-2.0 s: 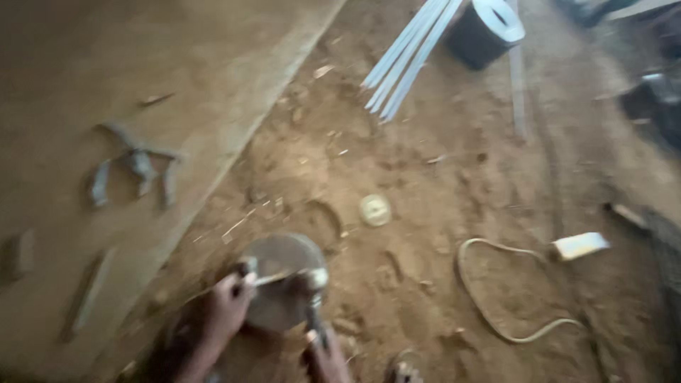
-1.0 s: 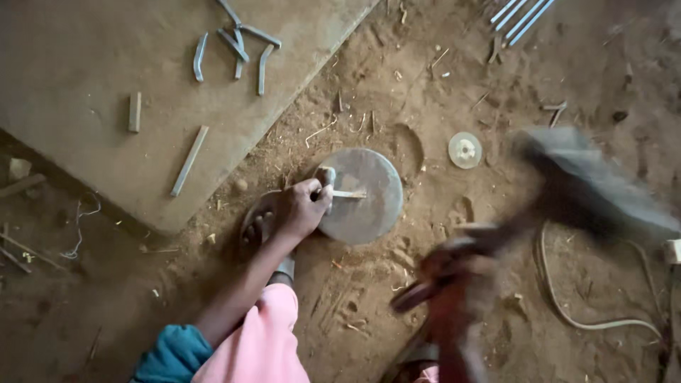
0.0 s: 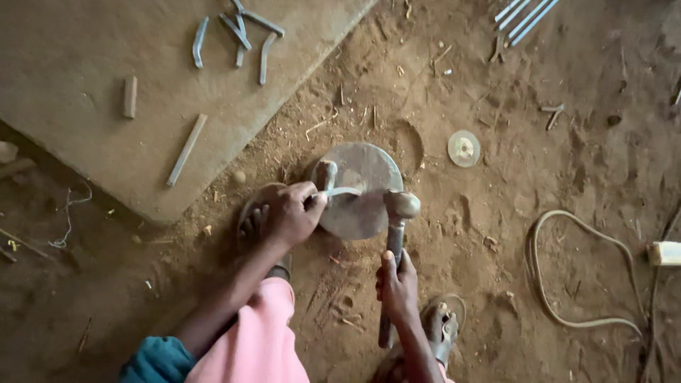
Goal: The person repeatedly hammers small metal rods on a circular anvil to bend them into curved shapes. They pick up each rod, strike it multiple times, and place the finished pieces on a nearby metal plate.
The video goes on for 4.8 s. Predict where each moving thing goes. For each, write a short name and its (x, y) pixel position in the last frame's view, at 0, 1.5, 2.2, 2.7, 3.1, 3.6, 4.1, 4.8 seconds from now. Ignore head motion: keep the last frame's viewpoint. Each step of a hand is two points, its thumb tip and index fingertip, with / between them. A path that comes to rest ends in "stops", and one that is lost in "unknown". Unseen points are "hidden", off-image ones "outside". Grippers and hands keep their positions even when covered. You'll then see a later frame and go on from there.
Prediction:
ball-peen hammer: (395, 245) (368, 225) (369, 232) (530, 277) (390, 233) (389, 236) (390, 234) (395, 225)
short square metal rod: (338, 191) (337, 185) (339, 189) (344, 189) (339, 189) (248, 146) (242, 76) (242, 76)
square metal rod: (187, 150) (187, 150) (187, 150) (187, 150) (187, 150) (187, 150) (188, 144) (203, 148)
left hand: (323, 193)/(312, 200) (328, 178)/(315, 183) (329, 184)/(316, 192) (328, 184)/(316, 191) (334, 178)/(320, 180) (242, 136)/(239, 153) (185, 164)/(168, 169) (204, 161)/(211, 168)
right hand: (387, 252)/(384, 259) (371, 236)/(364, 246) (366, 241)/(362, 251) (441, 263)/(427, 261) (388, 244)/(385, 260) (383, 247)/(381, 260) (383, 245)/(381, 257) (388, 241)/(386, 250)

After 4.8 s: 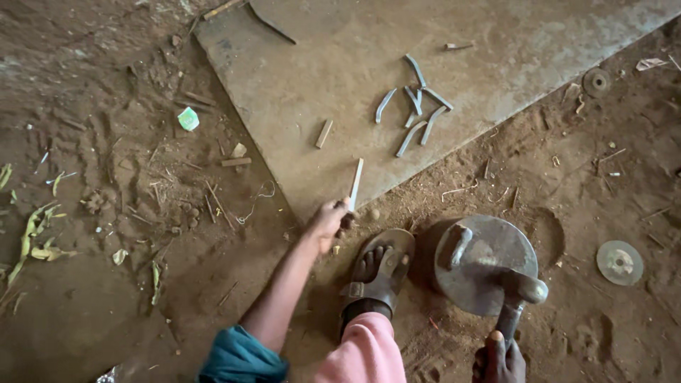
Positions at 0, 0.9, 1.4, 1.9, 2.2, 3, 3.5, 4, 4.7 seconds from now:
ball-peen hammer: (509, 319) (507, 323) (500, 333) (513, 324) (515, 309) (516, 328) (527, 335) (487, 323) (507, 325)
square metal rod: (355, 186) (437, 229) (464, 259) (468, 259) (470, 257) (476, 260) (476, 260) (469, 257) (472, 256)
left hand: (350, 197)/(353, 203) (403, 236)/(399, 232) (448, 247)/(440, 240) (452, 241)/(445, 240) (456, 237)/(445, 238) (454, 236)/(449, 240) (455, 237)/(452, 238) (454, 240)/(443, 245) (459, 243)/(447, 246)
right hand: (496, 333)/(490, 342) (496, 334)/(489, 345) (492, 338)/(486, 350) (501, 335)/(492, 338) (500, 325)/(492, 326) (500, 338)/(492, 338) (510, 348)/(495, 347) (497, 329)/(484, 332) (514, 324)/(497, 335)

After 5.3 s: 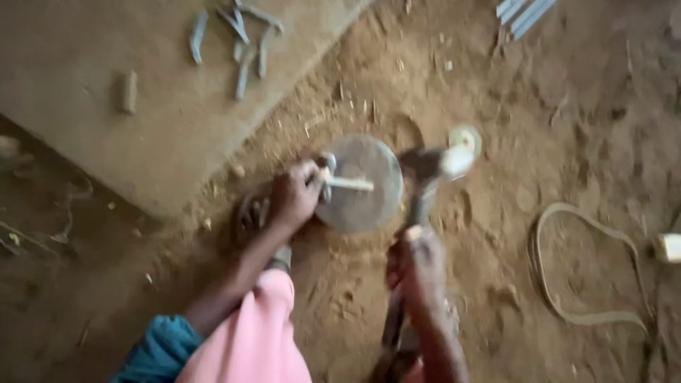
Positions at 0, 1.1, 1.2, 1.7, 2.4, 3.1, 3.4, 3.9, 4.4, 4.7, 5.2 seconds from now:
ball-peen hammer: (417, 213) (393, 220) (472, 215) (417, 231) (450, 219) (427, 232) (380, 231) (507, 270) (407, 232) (412, 234) (400, 241)
left hand: (328, 171)/(319, 180) (328, 167)/(317, 174) (328, 166)/(317, 173) (330, 154)/(316, 164) (330, 175)/(318, 183) (329, 175)/(315, 183) (327, 176)/(316, 183) (330, 179)/(318, 185) (330, 181)/(317, 188) (328, 175)/(316, 186) (326, 183)/(315, 195)
right hand: (417, 236)/(408, 247) (393, 238)/(384, 238) (447, 240)/(437, 234) (407, 238)/(396, 248) (437, 240)/(422, 251) (417, 249)/(406, 264) (377, 241)/(375, 255) (465, 260)/(443, 260) (398, 247)/(393, 259) (408, 247)/(400, 264) (398, 251)/(391, 269)

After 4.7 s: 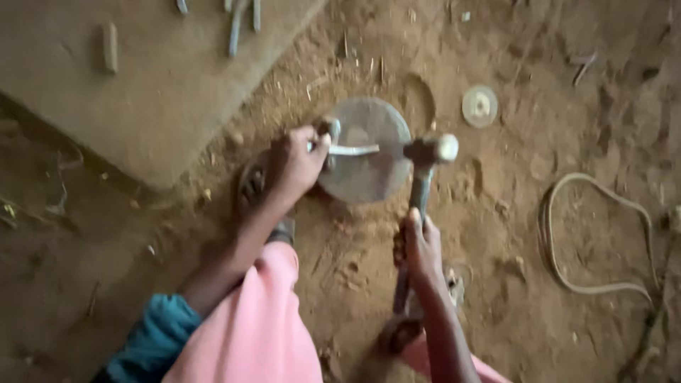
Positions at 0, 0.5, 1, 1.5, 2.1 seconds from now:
ball-peen hammer: (418, 199) (406, 206) (379, 194) (519, 220) (397, 202)
left hand: (330, 136)/(317, 149) (328, 145)/(317, 158) (331, 139)/(317, 144) (333, 141)/(321, 143) (317, 138)/(323, 164)
right hand: (414, 212)/(405, 230) (404, 217)/(395, 234) (380, 212)/(374, 226) (425, 201)/(417, 216) (393, 216)/(388, 235)

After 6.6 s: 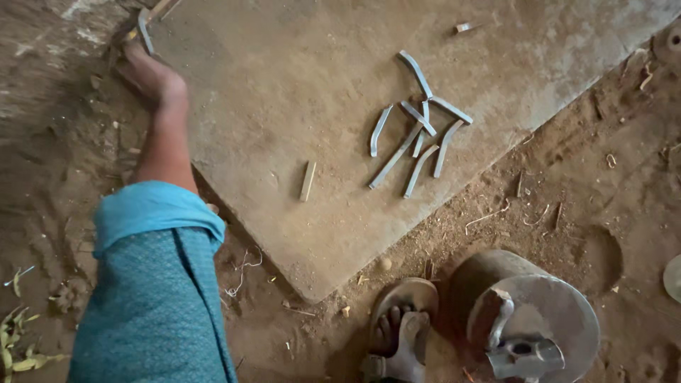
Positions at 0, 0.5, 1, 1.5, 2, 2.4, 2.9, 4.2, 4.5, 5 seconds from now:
ball-peen hammer: hidden hidden (508, 364) (500, 370) (515, 356) outside outside outside outside outside
rusty-tipped bent metal rod: (145, 32) (193, 120) (324, 205) (461, 289) (484, 307) (506, 315) (510, 319) (516, 320) (505, 313) (513, 309)
left hand: (123, 26)/(123, 33) (176, 134)/(164, 144) (317, 244)/(314, 242) (433, 315)/(427, 319) (462, 307)/(453, 313) (478, 300)/(456, 301) (484, 300)/(466, 295) (487, 301)/(466, 303) (492, 310)/(469, 289) (486, 293)/(471, 287)

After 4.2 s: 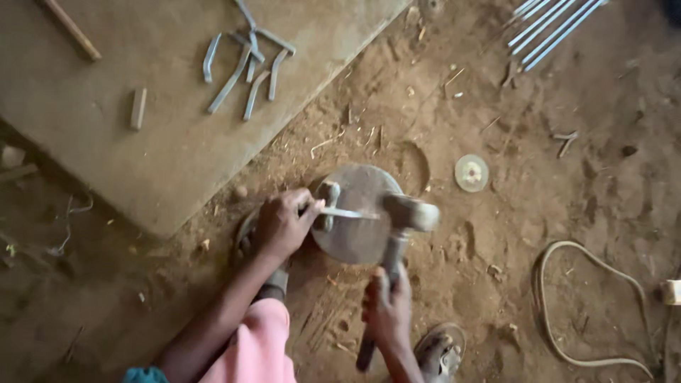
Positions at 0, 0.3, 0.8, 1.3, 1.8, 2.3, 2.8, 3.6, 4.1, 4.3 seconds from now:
ball-peen hammer: (392, 261) (573, 284) (409, 266) (374, 259) (453, 288) (417, 261) (407, 264) (488, 277) (411, 262) (544, 321)
rusty-tipped bent metal rod: (348, 214) (340, 210) (348, 209) (337, 208) (349, 212) (351, 212) (342, 210) (346, 247) stops
left hand: (324, 203)/(309, 210) (328, 208)/(311, 199) (325, 200)/(316, 201) (325, 198)/(314, 204) (327, 201)/(315, 206) (325, 203)/(308, 205) (322, 211)/(310, 209) (323, 268)/(311, 274) stops
right hand: (390, 268)/(391, 265) (513, 297)/(501, 281) (395, 284)/(392, 275) (367, 273)/(365, 279) (405, 278)/(400, 273) (407, 272)/(401, 278) (400, 273)/(392, 282) (451, 304)/(435, 294) (407, 280)/(400, 290) (480, 318)/(461, 303)

